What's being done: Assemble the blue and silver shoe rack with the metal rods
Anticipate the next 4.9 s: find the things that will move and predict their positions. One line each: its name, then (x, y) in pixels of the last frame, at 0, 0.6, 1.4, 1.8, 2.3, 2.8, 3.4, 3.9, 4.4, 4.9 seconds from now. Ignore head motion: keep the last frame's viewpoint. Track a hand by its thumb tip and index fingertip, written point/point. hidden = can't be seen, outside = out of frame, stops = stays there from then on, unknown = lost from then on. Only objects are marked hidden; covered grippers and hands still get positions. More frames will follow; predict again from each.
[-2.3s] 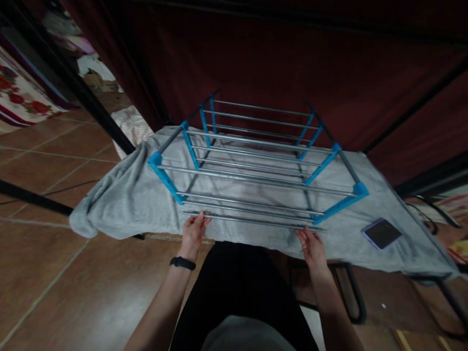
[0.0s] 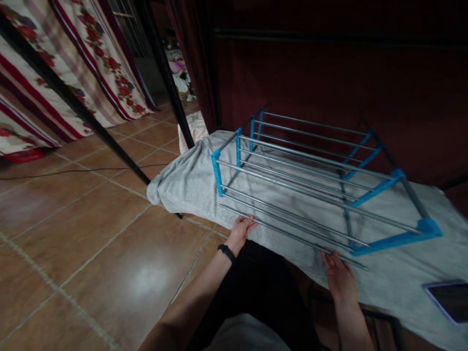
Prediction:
left hand: (255, 217)/(250, 218) (229, 205)/(219, 196) (229, 220)/(237, 202) (233, 222)/(241, 203) (240, 211)/(238, 204) (228, 204)/(221, 201) (232, 204)/(224, 206) (231, 205)/(225, 206) (233, 206)/(230, 205) (240, 210)/(238, 208)
right hand: (334, 256)/(339, 259) (334, 257)/(337, 254) (335, 257)/(338, 255) (336, 258)/(340, 257) (336, 256)/(338, 257) (341, 256)/(338, 254) (339, 250)/(340, 253) (356, 256)/(350, 256) (347, 252)/(346, 256) (347, 252)/(345, 258)

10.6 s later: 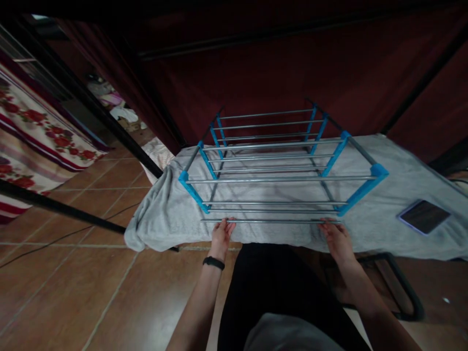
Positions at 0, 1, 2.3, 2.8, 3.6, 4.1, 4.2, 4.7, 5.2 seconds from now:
left hand: (226, 219)/(225, 221) (202, 219)/(203, 218) (203, 226)/(202, 224) (227, 223)/(229, 220) stops
right hand: (327, 223)/(332, 224) (327, 223)/(331, 222) (327, 222)/(331, 223) (329, 220)/(330, 220) (345, 211)/(345, 202) (353, 214)/(350, 207) (349, 221)/(345, 214) (337, 219)/(335, 217) (338, 221)/(337, 219)

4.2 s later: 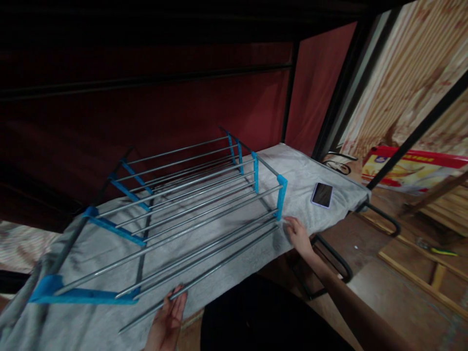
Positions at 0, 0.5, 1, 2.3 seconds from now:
right hand: (287, 225)/(282, 219) (277, 229)/(277, 226) stops

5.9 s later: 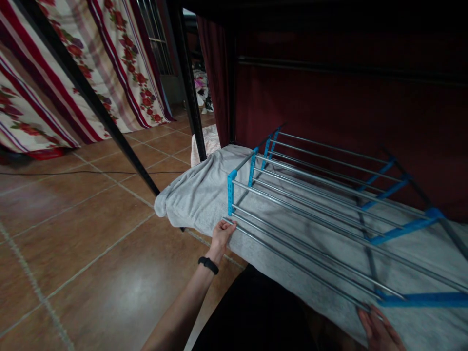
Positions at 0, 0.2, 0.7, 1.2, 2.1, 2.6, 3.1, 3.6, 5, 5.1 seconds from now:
silver metal rod: (285, 255) (285, 255) (285, 257) (285, 258) (242, 231) (351, 191) (310, 285) (295, 259) (291, 255) (291, 256)
left hand: (238, 225)/(230, 226) (238, 226)/(231, 226) (238, 226)/(231, 225) (238, 227)/(231, 225) (262, 242)/(256, 240) (271, 266)/(277, 255) (264, 266)/(282, 265) (261, 247)/(269, 247) (262, 247)/(261, 239) (261, 246)/(259, 238)

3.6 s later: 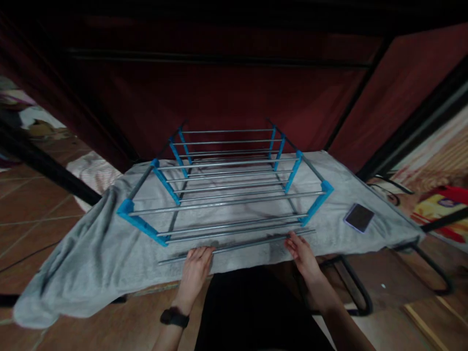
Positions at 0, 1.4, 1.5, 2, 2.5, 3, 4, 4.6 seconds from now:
left hand: (209, 257)/(218, 251) (212, 255)/(210, 248) (211, 255)/(208, 248) (210, 255)/(208, 247) (209, 255)/(208, 251) (210, 255)/(210, 248) (201, 253)/(203, 245) (172, 252)/(163, 248)
right hand: (291, 234)/(294, 239) (298, 230)/(301, 234) (299, 229)/(302, 235) (298, 231)/(299, 232) (298, 231)/(299, 236) (299, 231)/(301, 237) (303, 229)/(302, 235) (302, 235)/(301, 237)

